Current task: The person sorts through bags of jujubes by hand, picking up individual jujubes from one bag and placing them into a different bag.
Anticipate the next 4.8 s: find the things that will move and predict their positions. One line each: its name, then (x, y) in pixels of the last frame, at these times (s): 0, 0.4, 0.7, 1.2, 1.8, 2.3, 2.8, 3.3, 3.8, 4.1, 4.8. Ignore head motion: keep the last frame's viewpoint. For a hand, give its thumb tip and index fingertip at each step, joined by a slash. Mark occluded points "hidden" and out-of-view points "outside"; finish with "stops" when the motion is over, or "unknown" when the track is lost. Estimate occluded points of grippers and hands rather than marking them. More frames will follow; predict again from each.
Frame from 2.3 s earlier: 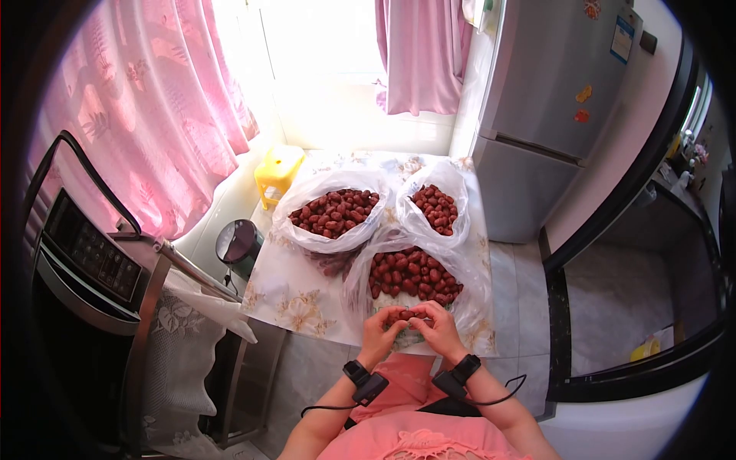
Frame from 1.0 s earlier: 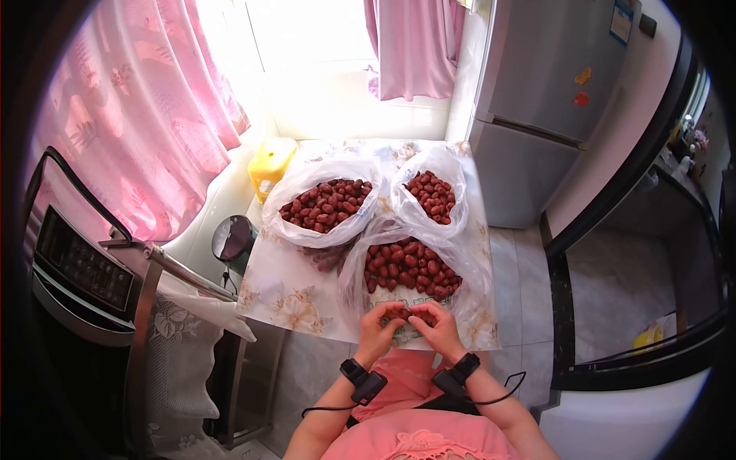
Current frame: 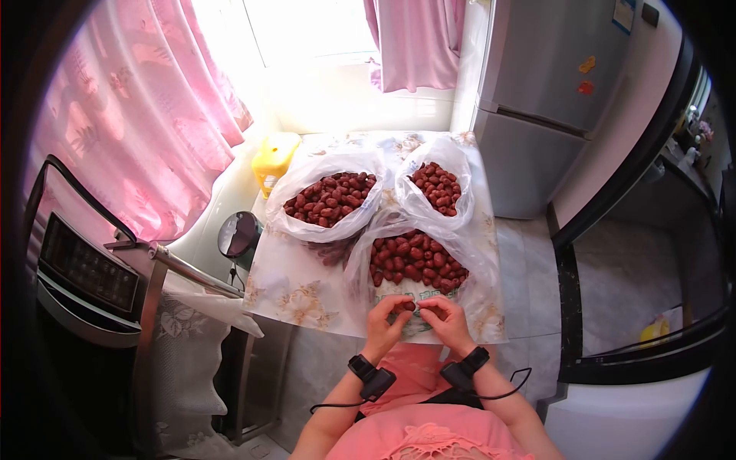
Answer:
left hand: (409, 313)/(408, 300) (408, 311)/(407, 299) (410, 314)/(411, 302) (318, 258)/(310, 242) outside outside outside outside outside outside outside

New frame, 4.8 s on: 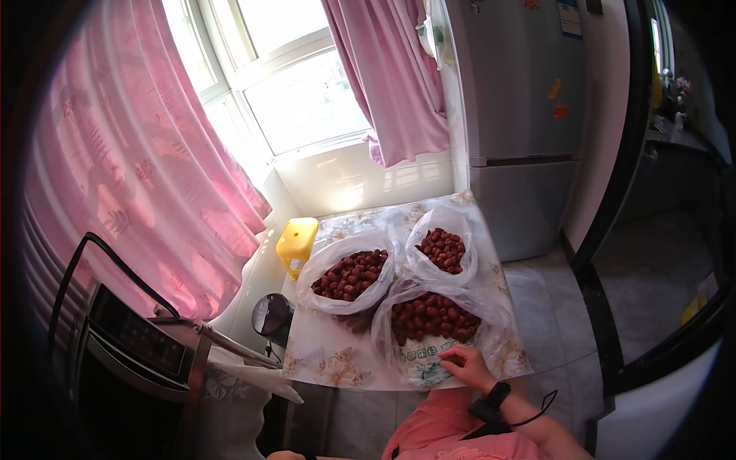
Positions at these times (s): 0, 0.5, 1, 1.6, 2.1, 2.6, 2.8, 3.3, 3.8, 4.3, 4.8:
dark red jujube: hidden hidden hidden hidden hidden (442, 346) (440, 348) (439, 354) (436, 359) stops
left hand: outside (371, 379)/(374, 371) (430, 361)/(431, 350) (421, 349)/(422, 336) (436, 357)/(437, 349) (436, 351)/(442, 339) (435, 351)/(439, 342) (437, 359)/(438, 350) (440, 362)/(439, 353) (433, 362)/(436, 355) (434, 358)/(429, 350)

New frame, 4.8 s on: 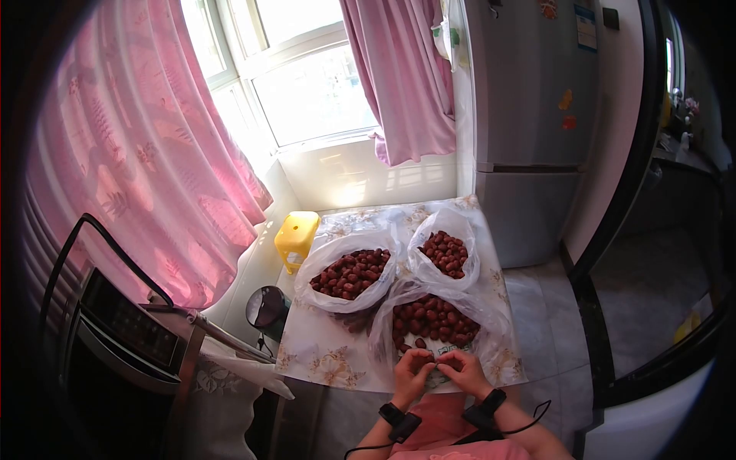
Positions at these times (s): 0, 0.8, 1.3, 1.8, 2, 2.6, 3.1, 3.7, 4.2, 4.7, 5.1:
dark red jujube: (429, 361) (433, 363) (433, 363) (433, 361) (430, 362) (399, 339) (384, 343) (384, 345) hidden hidden hidden
left hand: (431, 362)/(427, 354) (436, 366)/(430, 360) (432, 366)/(430, 361) (432, 366)/(432, 356) (429, 367)/(431, 361) (393, 341)/(390, 332) (378, 342)/(379, 332) (384, 346)/(382, 339) (383, 310)/(381, 301) (416, 350)/(421, 341) (396, 350)/(398, 338)

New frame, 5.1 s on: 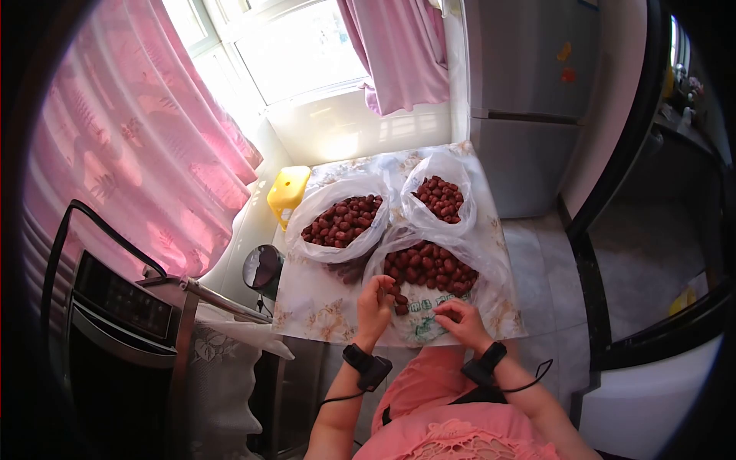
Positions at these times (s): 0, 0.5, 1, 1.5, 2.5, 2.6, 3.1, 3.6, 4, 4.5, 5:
plump red jujube: (401, 309) (401, 309) (401, 309) (402, 308) (403, 310) (406, 309) (415, 312) stops
left hand: (392, 301)/(393, 287) (402, 305)/(402, 296) (398, 301)/(398, 295) (403, 313)/(402, 298) (404, 314)/(404, 308) (408, 313)/(407, 307) (418, 315)/(414, 309) (361, 297)/(353, 290) (349, 297)/(344, 291) stops

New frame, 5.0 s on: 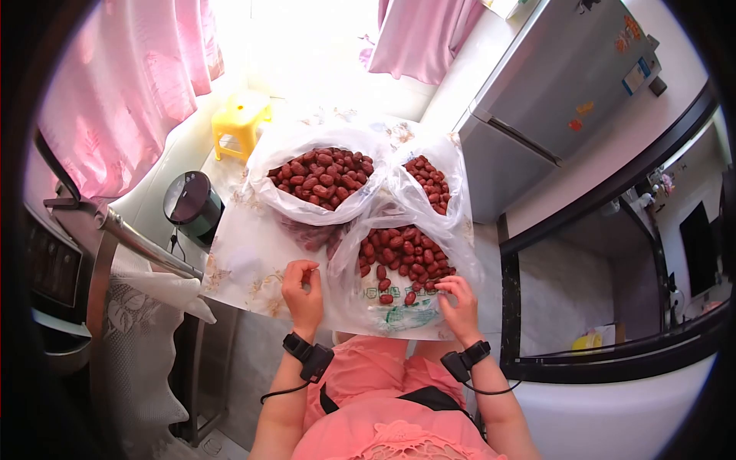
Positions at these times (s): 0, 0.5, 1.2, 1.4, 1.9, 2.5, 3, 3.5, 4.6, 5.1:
oval red jujube: (409, 298) (409, 298) (409, 298) (409, 298) (409, 298) (411, 301) (422, 296) (421, 302) (462, 286) (446, 287)
small red jujube: (439, 286) (438, 284) (436, 287) (436, 288) (454, 196) hidden hidden hidden hidden hidden
right hand: (439, 296)/(439, 285) (433, 290)/(438, 277) (432, 292)/(435, 283) (433, 293)/(435, 284) (455, 209)/(462, 197) (415, 308)/(415, 294) (418, 305)/(415, 291) (416, 307)/(416, 298) (477, 281)/(462, 282) (456, 287)/(453, 280)

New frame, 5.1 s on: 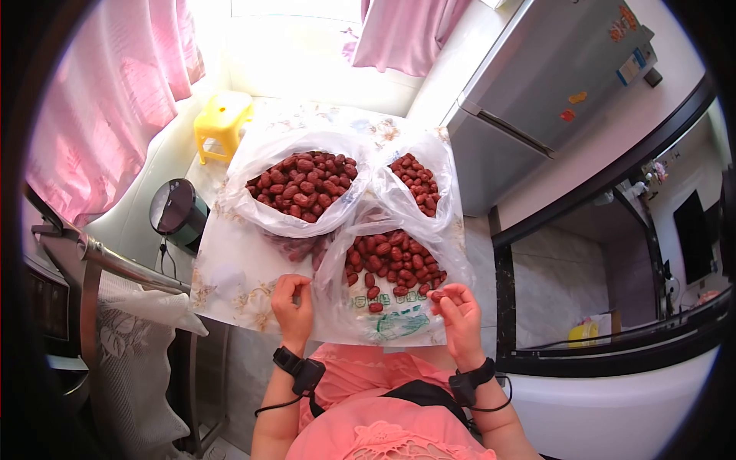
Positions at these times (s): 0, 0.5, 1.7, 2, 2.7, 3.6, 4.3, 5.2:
plump red jujube: (376, 307) (376, 307) (376, 308) (392, 298) (403, 313) (396, 323) (394, 324) hidden
right hand: (447, 296)/(444, 289) (434, 293)/(432, 281) (383, 312)/(380, 301) (394, 302)/(384, 288) (412, 308)/(400, 305) (408, 316)/(393, 320) (403, 317)/(390, 319) (358, 204)/(365, 189)

